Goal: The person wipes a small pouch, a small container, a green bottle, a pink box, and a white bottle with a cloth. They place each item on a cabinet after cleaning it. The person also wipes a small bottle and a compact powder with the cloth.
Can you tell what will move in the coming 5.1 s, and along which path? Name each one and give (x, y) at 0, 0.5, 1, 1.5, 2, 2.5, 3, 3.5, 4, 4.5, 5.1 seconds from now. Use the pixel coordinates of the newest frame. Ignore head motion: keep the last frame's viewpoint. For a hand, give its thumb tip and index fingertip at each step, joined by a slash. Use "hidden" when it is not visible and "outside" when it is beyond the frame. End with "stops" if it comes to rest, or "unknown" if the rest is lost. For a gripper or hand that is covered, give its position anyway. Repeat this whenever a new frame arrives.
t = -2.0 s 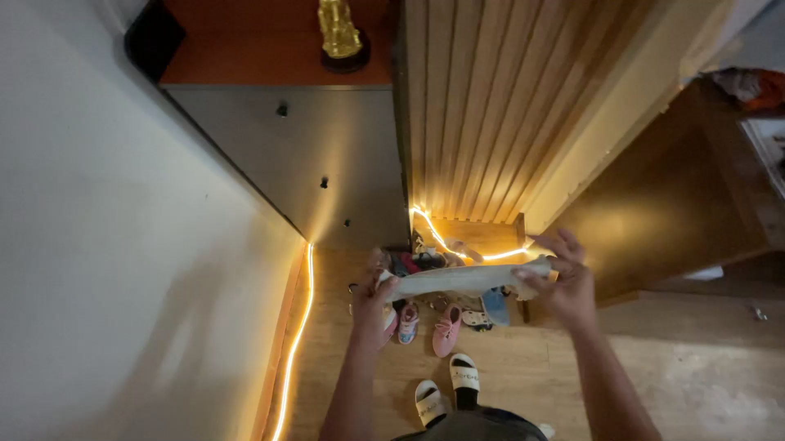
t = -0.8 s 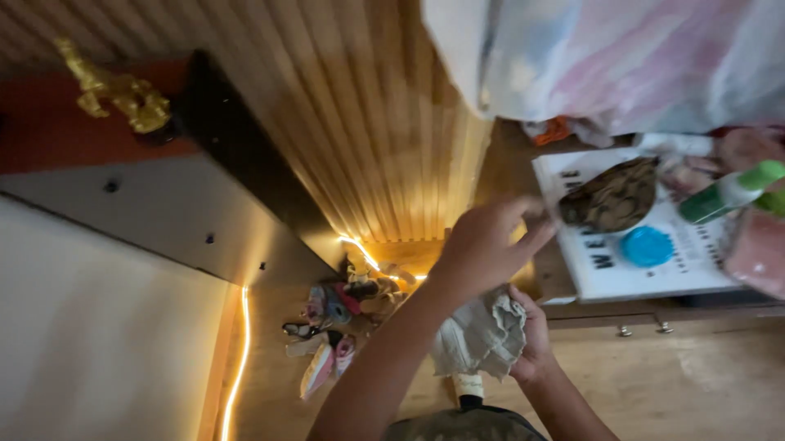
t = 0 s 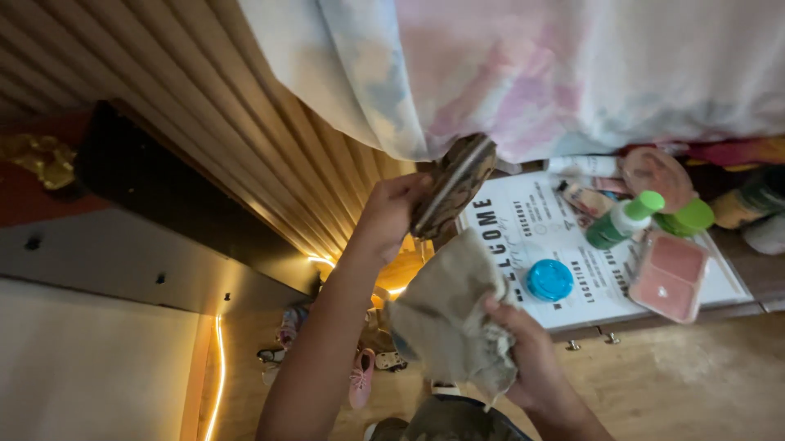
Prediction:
off-white cloth: (451, 316) (450, 266) (254, 319) (269, 278) (230, 257) (184, 276) (227, 265) (260, 247) (173, 284) (243, 259) (228, 289)
brown patterned pouch: (453, 184) (374, 283) (242, 279) (161, 318) (193, 316) (203, 277) (181, 274) (193, 276) (164, 291) (195, 308) (213, 293)
left hand: (428, 179)/(444, 183) (353, 278)/(369, 228) (233, 287)/(257, 272) (154, 311)/(199, 291) (205, 310)/(221, 295) (219, 283)/(237, 282) (193, 274)/(206, 272) (190, 275)/(195, 272) (156, 287)/(190, 265) (201, 310)/(215, 268) (221, 288)/(234, 274)
right hand: (492, 302)/(472, 303) (459, 275)/(462, 248) (267, 358)/(238, 315) (289, 272)/(280, 263) (228, 253)/(235, 242) (183, 271)/(172, 248) (241, 270)/(245, 224) (246, 208)/(240, 214) (167, 308)/(160, 279) (215, 238)/(219, 237) (226, 309)/(224, 274)

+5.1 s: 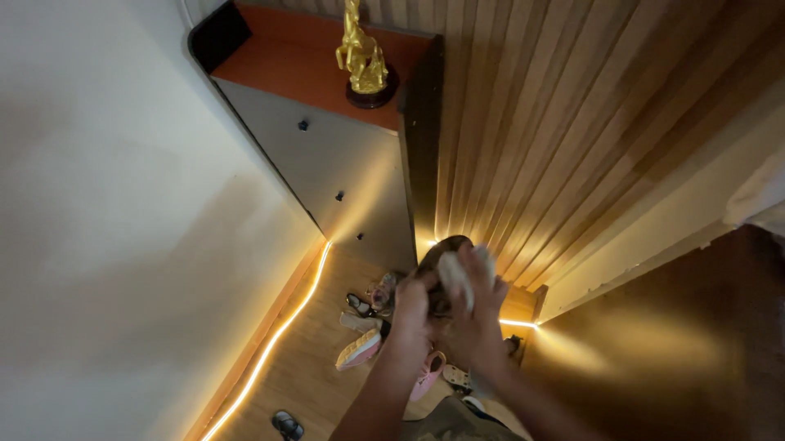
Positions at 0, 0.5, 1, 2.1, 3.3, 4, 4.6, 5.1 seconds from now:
off-white cloth: (464, 274) (469, 253) (419, 253) (399, 155) (526, 312) outside outside (754, 428)
brown patterned pouch: (439, 267) (435, 260) (379, 151) (424, 88) (416, 92) stops
small blue jar: hidden hidden hidden hidden hidden outside outside (712, 394)
left hand: (440, 264)/(444, 253) (427, 262)/(424, 248) (394, 173)/(371, 143) (412, 131)/(419, 107) (516, 250)/(533, 251) outside outside (703, 371)/(721, 383)
right hand: (454, 291)/(466, 259) (464, 256)/(464, 228) (422, 241)/(420, 220) (394, 150)/(410, 117) (590, 316)/(554, 281) outside/(605, 426) outside outside

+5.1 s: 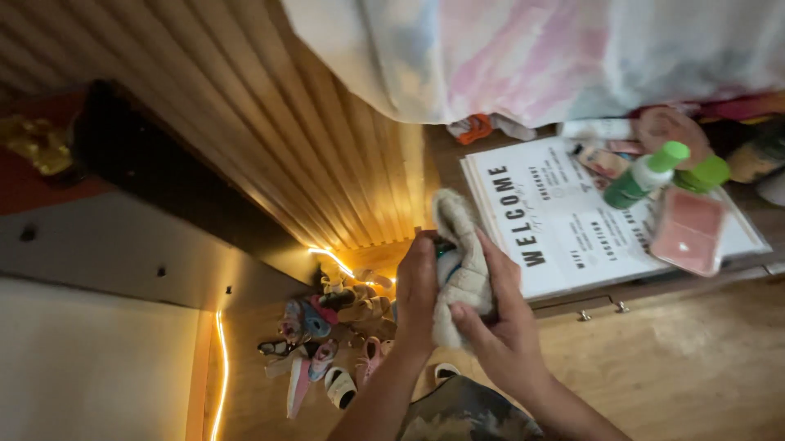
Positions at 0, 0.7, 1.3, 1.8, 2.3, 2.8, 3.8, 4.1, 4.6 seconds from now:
off-white cloth: (461, 267) (394, 269) (388, 260) (399, 262) (407, 264) (399, 274) (402, 264) (367, 250) (409, 228)
small blue jar: (443, 255) hidden hidden hidden hidden (400, 278) (383, 241) (339, 241) (255, 242)
left hand: (423, 242)/(453, 241) (360, 251)/(373, 240) (377, 246)/(392, 240) (401, 272)/(408, 259) (401, 273)/(400, 248) (389, 276)/(407, 260) (360, 246)/(387, 244) (345, 235)/(376, 233) (217, 251)/(256, 227)
right hand: (456, 302)/(480, 235) (402, 264)/(392, 243) (392, 280)/(387, 241) (408, 291)/(398, 243) (411, 293)/(413, 245) (396, 292)/(405, 251) (398, 264)/(405, 226) (384, 267)/(362, 245) (426, 214)/(424, 193)

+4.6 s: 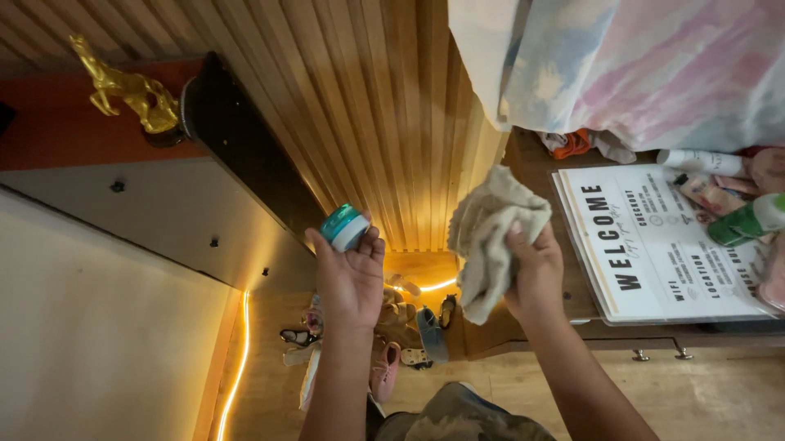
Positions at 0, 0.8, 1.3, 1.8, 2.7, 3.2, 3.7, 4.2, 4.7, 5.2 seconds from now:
off-white cloth: (493, 239) (421, 260) (480, 258) (469, 274) (469, 272) (391, 285) (276, 253) (237, 234) (232, 233) (204, 187)
small blue jar: (345, 228) (415, 256) (428, 256) (439, 270) (412, 259) (308, 247) (175, 202) (190, 143) (186, 113) (203, 109)
left hand: (310, 231)/(347, 214) (386, 249)/(410, 238) (400, 245)/(431, 239) (434, 261)/(443, 250) (413, 257)/(409, 238) (338, 256)/(305, 230) (212, 203)/(180, 190) (216, 149)/(187, 133) (205, 126)/(182, 108) (211, 128)/(203, 108)
right hand: (514, 228)/(513, 207) (426, 279)/(423, 231) (495, 237)/(490, 226) (477, 249)/(470, 234) (472, 254)/(471, 238) (387, 254)/(376, 257) (281, 212)/(268, 218) (228, 210)/(240, 196) (222, 205)/(239, 195) (223, 215)/(194, 161)

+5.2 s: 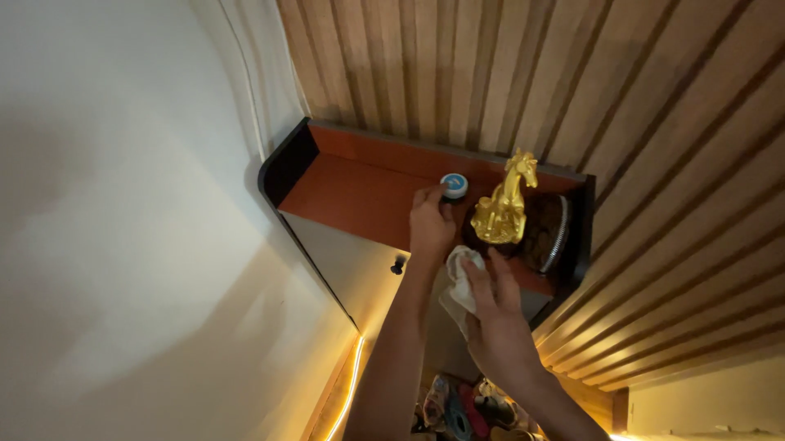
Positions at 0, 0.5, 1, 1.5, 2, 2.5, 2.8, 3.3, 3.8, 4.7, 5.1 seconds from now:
off-white cloth: (462, 284) (515, 340) outside outside outside outside outside outside outside outside outside
left hand: (444, 205)/(445, 184) (482, 271)/(479, 254) (689, 376)/(711, 369) outside outside outside outside outside (616, 429)/(633, 434) outside outside
right hand: (473, 320)/(465, 254) (513, 333)/(526, 281) (711, 434)/(711, 387) outside outside outside outside outside outside outside outside

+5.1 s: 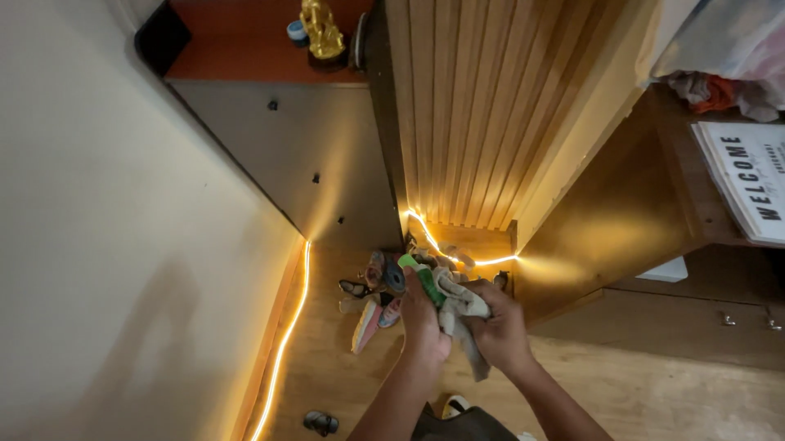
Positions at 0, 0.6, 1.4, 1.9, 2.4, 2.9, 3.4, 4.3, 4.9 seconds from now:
off-white cloth: (461, 312) (449, 299) (406, 255) (430, 219) (381, 228) (348, 198) (394, 198) (389, 204) (346, 195)
green bottle with lime cap: (422, 279) (443, 250) (369, 194) (358, 191) (349, 185) (360, 177) (377, 226) (301, 167) (345, 160)
left hand: (407, 268)/(435, 266) (432, 268)/(452, 265) (376, 207)/(390, 209) (346, 191)/(372, 188) (346, 192)/(369, 194) (371, 206)/(388, 202) (378, 204)/(397, 217) (295, 168)/(309, 160) (355, 184)/(363, 175)
right hand: (464, 314)/(458, 290) (451, 284)/(445, 275) (406, 247)/(408, 247) (448, 206)/(470, 181) (376, 242)/(380, 206) (346, 215)/(363, 168) (395, 178)/(396, 177) (389, 209)/(399, 178) (338, 193)/(359, 149)

